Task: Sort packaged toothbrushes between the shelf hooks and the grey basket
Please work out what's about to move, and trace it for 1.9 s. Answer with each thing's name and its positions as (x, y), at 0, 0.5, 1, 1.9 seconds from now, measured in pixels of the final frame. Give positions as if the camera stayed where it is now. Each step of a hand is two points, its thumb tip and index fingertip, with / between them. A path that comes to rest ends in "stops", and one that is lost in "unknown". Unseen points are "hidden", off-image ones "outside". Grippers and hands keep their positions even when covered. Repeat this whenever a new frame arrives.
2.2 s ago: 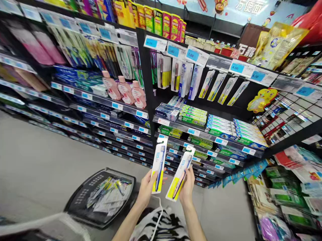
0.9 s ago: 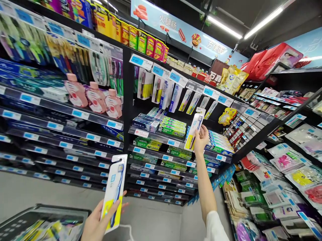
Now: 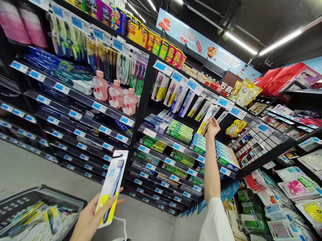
white and yellow toothbrush pack: (207, 119) (205, 112) (209, 115) hidden
white and yellow toothbrush pack: (112, 189) (110, 184) (154, 157) (199, 115)
left hand: (119, 195)/(117, 185) (115, 190)/(117, 183) (155, 179)/(157, 168) (131, 195)/(136, 193)
right hand: (211, 117)/(212, 117) (204, 114)/(205, 116) (158, 149)/(160, 136) (205, 108)/(209, 106)

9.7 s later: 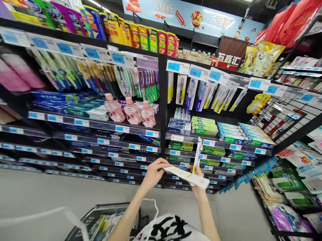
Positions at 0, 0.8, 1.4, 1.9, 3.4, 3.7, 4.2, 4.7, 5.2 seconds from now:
white and yellow toothbrush pack: (197, 158) (181, 173) (168, 174) (177, 175) (173, 175) (172, 177) (171, 177) (171, 176) (174, 173)
white and yellow toothbrush pack: (186, 176) (153, 176) (156, 176) (164, 174) (163, 176) (162, 177) (161, 176) (162, 176) (165, 174)
left hand: (165, 167)/(171, 168) (155, 163)/(154, 166) (156, 157)/(159, 156) (165, 173)/(168, 166) (167, 180)/(168, 171) (166, 181)/(167, 172) (164, 182)/(166, 171) (165, 181)/(166, 172) (166, 178)/(166, 173)
right hand: (197, 165)/(190, 167) (177, 179)/(177, 175) (161, 184)/(165, 179) (166, 182)/(173, 178) (174, 177)/(171, 181) (173, 177)/(171, 177) (172, 177)/(170, 178) (173, 176)/(170, 177) (175, 175)/(172, 176)

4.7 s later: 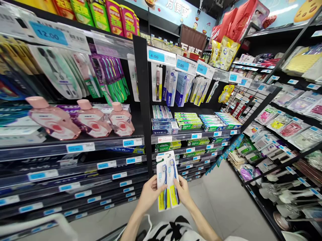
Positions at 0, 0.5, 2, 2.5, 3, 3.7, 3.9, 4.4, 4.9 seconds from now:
white and yellow toothbrush pack: (172, 179) (174, 174) (209, 140) (215, 124) (220, 116) (223, 101) (220, 100) (218, 100) (198, 92)
white and yellow toothbrush pack: (162, 183) (165, 180) (185, 154) (199, 145) (205, 149) (207, 160) (206, 159) (210, 161) (210, 161)
left hand: (168, 187)/(165, 177) (168, 183)/(165, 178) (187, 153)/(183, 151) (201, 143)/(196, 142) (207, 147)/(202, 145) (208, 157)/(204, 157) (207, 158)/(203, 157) (210, 159)/(207, 158) (210, 159)/(206, 158)
right hand: (174, 178)/(170, 180) (176, 177)/(173, 178) (210, 139)/(208, 141) (214, 122)/(212, 121) (216, 120)/(215, 117) (222, 103)/(218, 99) (219, 102)/(215, 98) (215, 99)/(213, 97) (197, 93)/(197, 90)

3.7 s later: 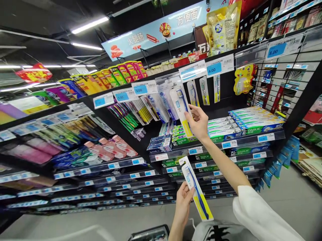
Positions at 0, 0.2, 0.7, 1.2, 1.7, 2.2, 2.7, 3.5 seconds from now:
white and yellow toothbrush pack: (182, 110) (181, 110) (179, 111) (182, 101) (185, 97) stops
white and yellow toothbrush pack: (196, 189) (195, 188) (201, 191) (200, 191) (194, 173) (208, 126) (203, 107) (196, 99)
left hand: (194, 186)/(194, 183) (194, 187)/(194, 182) (200, 188)/(200, 185) (200, 188)/(199, 185) (193, 172)/(191, 168) (206, 155)/(206, 152) (206, 162)/(206, 162) (203, 173)/(203, 174)
right hand: (185, 112)/(187, 106) (183, 111)/(184, 105) (179, 109)/(182, 106) (182, 101)/(184, 97) (181, 136)/(180, 137) (201, 119)/(199, 105) (194, 90)/(193, 82) (191, 90)/(194, 84)

